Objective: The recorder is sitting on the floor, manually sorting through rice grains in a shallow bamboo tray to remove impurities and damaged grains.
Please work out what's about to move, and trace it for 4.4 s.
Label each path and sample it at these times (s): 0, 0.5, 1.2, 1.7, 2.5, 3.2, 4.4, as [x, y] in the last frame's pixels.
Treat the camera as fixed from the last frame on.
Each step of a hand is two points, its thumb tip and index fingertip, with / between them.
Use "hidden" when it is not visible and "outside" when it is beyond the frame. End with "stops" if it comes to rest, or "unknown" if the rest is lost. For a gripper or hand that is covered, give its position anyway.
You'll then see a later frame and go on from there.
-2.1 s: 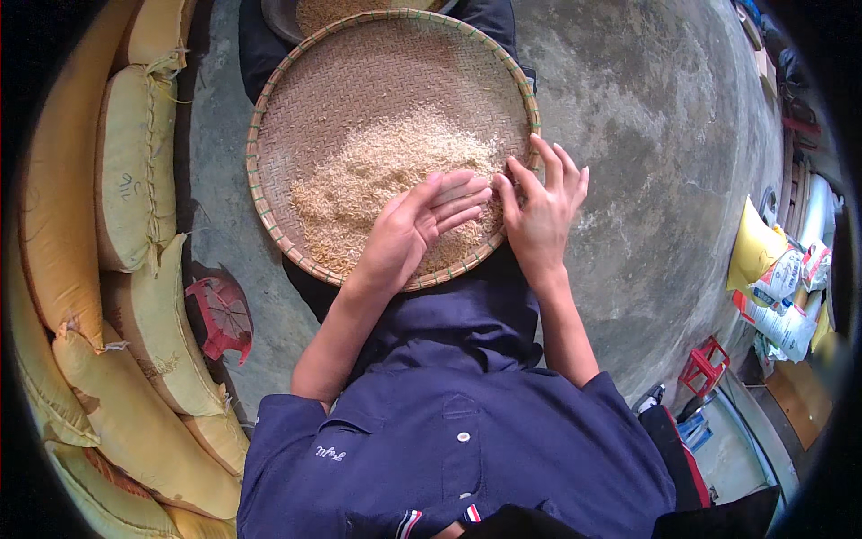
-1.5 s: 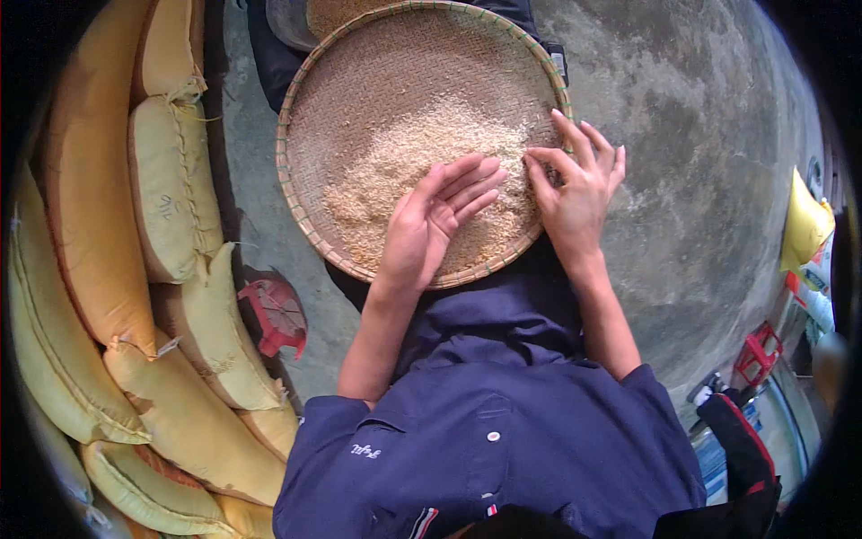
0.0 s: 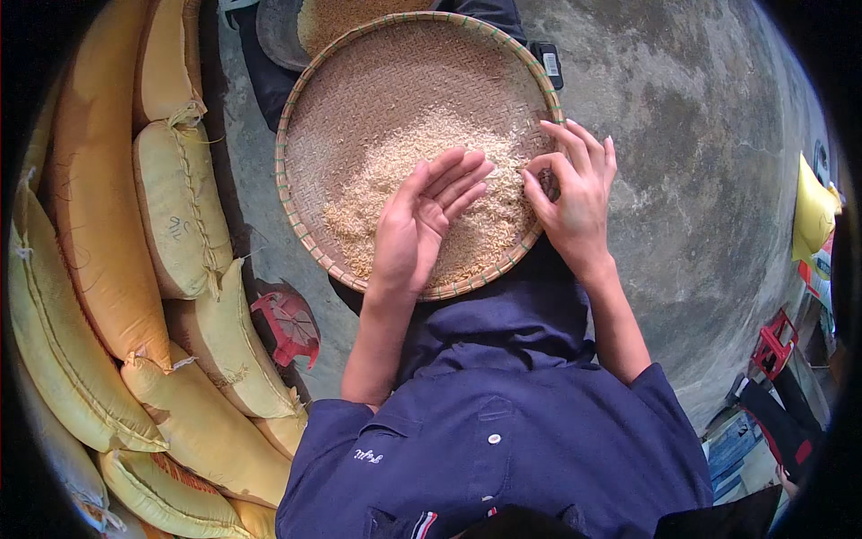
left hand: [416, 157]/[462, 149] [348, 4]/outside [489, 130]/[489, 119] [471, 106]/[465, 99] [464, 136]/[461, 128] [406, 70]/[400, 66] [361, 124]/[356, 126]
right hand: [529, 174]/[536, 168] [535, 137]/[537, 124] [527, 135]/[533, 129] [543, 131]/[548, 126] [528, 108]/[524, 97] [502, 64]/[506, 53] [502, 81]/[510, 73]

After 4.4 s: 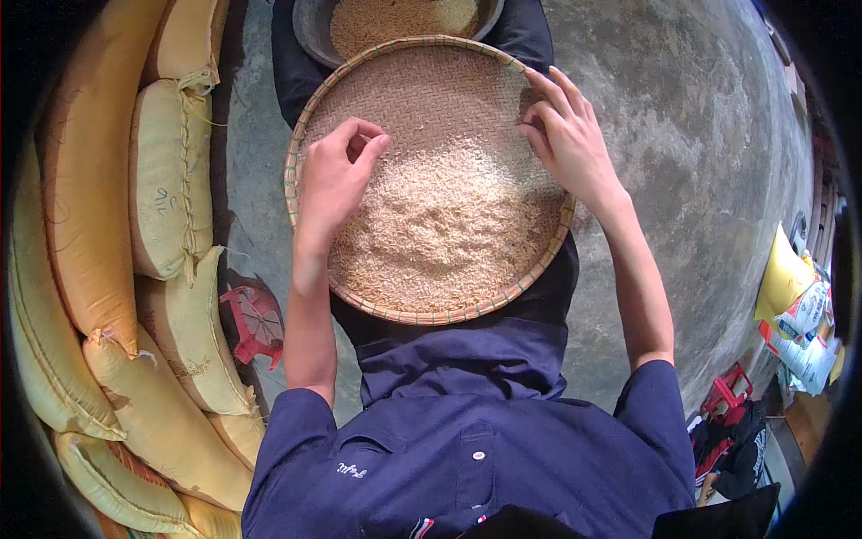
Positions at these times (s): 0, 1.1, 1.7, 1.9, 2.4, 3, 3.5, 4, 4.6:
left hand: [383, 137]/[376, 138] [360, 61]/[358, 48] [418, 167]/[416, 154] [421, 166]/[411, 155] [410, 133]/[403, 129] [452, 169]/[450, 157] [453, 215]/[448, 203] [439, 183]/[433, 179] [490, 133]/[492, 97]
right hand: [525, 126]/[534, 119] [442, 159]/[442, 153] [447, 159]/[449, 150] [443, 77]/[450, 68] [475, 149]/[477, 141] [470, 214]/[471, 198] [472, 214]/[470, 199] [481, 203]/[486, 191] [534, 187]/[507, 188]

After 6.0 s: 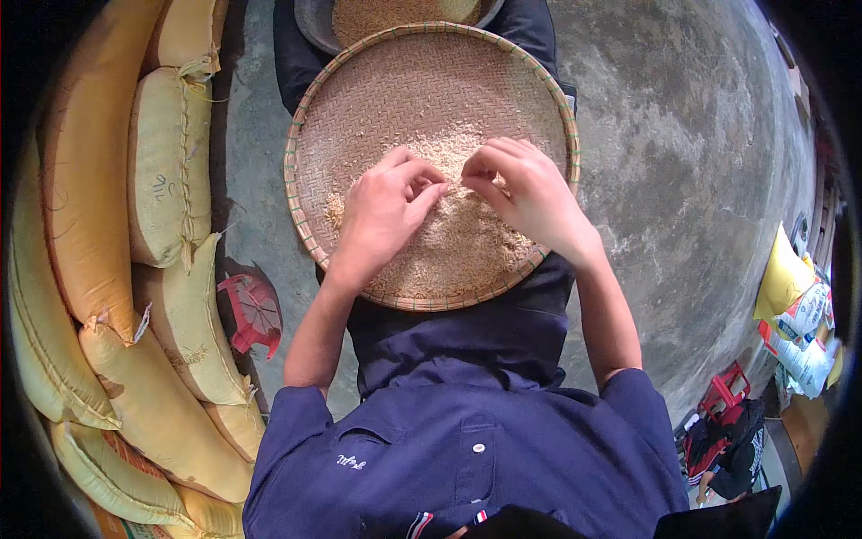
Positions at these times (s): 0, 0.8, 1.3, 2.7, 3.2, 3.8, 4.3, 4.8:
left hand: [443, 188]/[438, 181] [435, 205]/[428, 182] [433, 202]/[425, 192] [425, 178]/[422, 167] [309, 27]/[273, 6] [378, 145]/[445, 131] [365, 148]/[429, 125] [307, 161]/[331, 127]
right hand: [472, 184]/[477, 172] [457, 200]/[461, 190] [424, 41]/[425, 20] [455, 32]/outside [537, 173]/[538, 169] [526, 196]/[530, 193] [518, 201]/[521, 196] [426, 191]/[415, 178]

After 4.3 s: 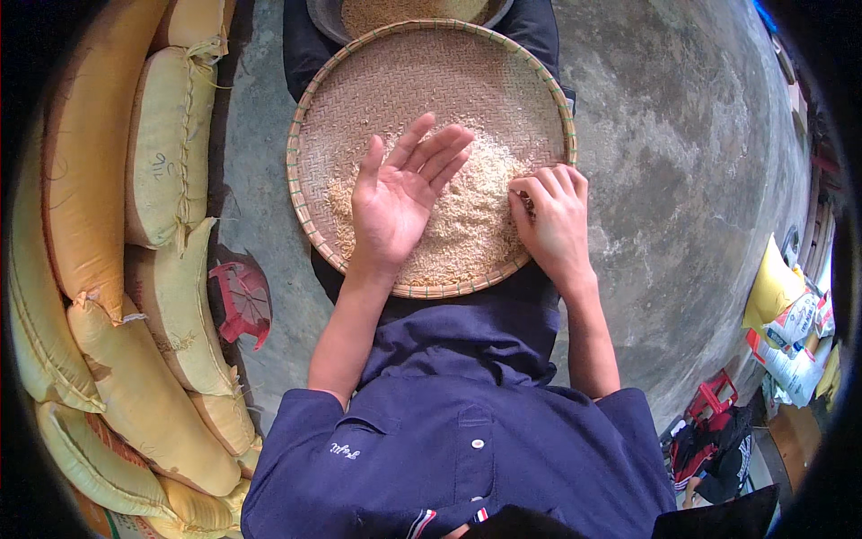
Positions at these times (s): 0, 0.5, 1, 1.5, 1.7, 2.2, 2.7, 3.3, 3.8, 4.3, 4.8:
pile of pale rice grains: [434, 203] [432, 203] [424, 173] [430, 165] [430, 163] stops
left hand: [369, 135]/[433, 116] [311, 143]/[336, 113] [486, 235]/[510, 181] [431, 135]/[426, 82] [400, 159]/[390, 102] [506, 251]/[528, 198] [460, 126]/[477, 87] [495, 223]/[514, 177] [429, 193]/[420, 131] [346, 153]/[414, 128] [348, 148]/[423, 126]
right hand: [515, 195]/[518, 191] [426, 181]/[415, 169] [553, 98]/[538, 81] [562, 108]/[547, 86] [563, 108]/[547, 85] [570, 104]/[554, 85] [568, 103]/[552, 86] [606, 124]/[616, 109] [522, 164]/[523, 158] [467, 186]/[473, 183] [455, 186]/[461, 179]

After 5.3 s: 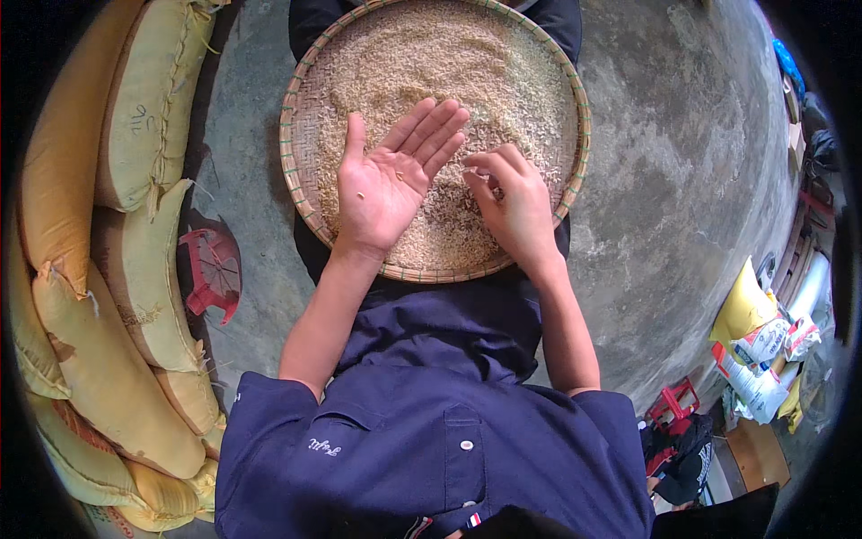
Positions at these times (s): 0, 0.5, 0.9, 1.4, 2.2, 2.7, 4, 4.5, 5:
left hand: [348, 115]/[432, 98] [349, 113]/[429, 96] [361, 112]/[435, 103] [368, 113]/[446, 110] [352, 111]/[435, 101] [344, 113]/[428, 98] [387, 114]/[460, 126] [412, 124]/[473, 146] [383, 116]/[453, 127]
right hand: [470, 178]/[472, 169] [464, 179]/[470, 173] [463, 146]/[472, 142] [481, 136]/[476, 135] [525, 141]/[526, 137] [455, 192]/[467, 185] [480, 202]/[487, 196] [483, 180]/[492, 176] [469, 205]/[479, 203]

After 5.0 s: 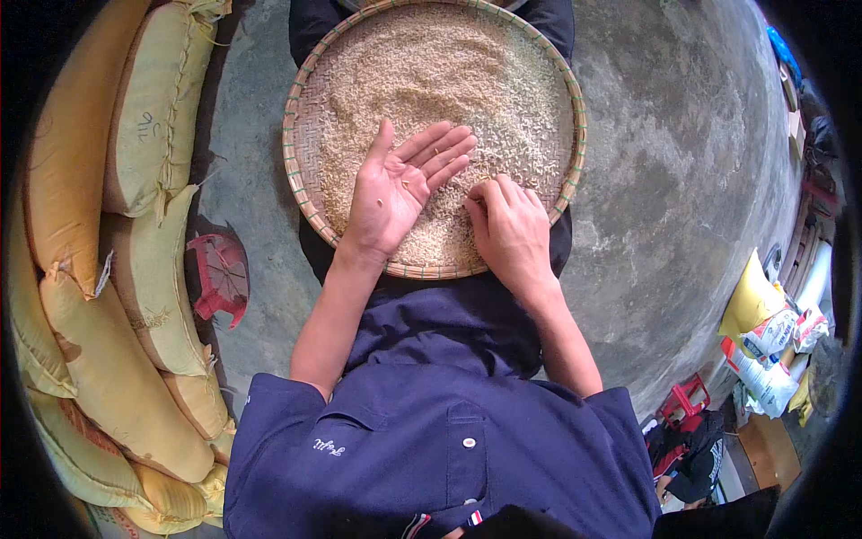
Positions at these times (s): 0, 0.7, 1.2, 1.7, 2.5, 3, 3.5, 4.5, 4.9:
left hand: [380, 118]/[449, 126] [404, 139]/[459, 149] [371, 126]/[439, 127] unknown
right hand: [468, 202]/[479, 199] [471, 179]/[479, 176] [448, 220]/[467, 205] [450, 209]/[460, 203] [466, 219]/[474, 214] [462, 214]/[469, 209] [466, 215]/[471, 210] [485, 181]/[489, 174] [486, 186]/[496, 179]

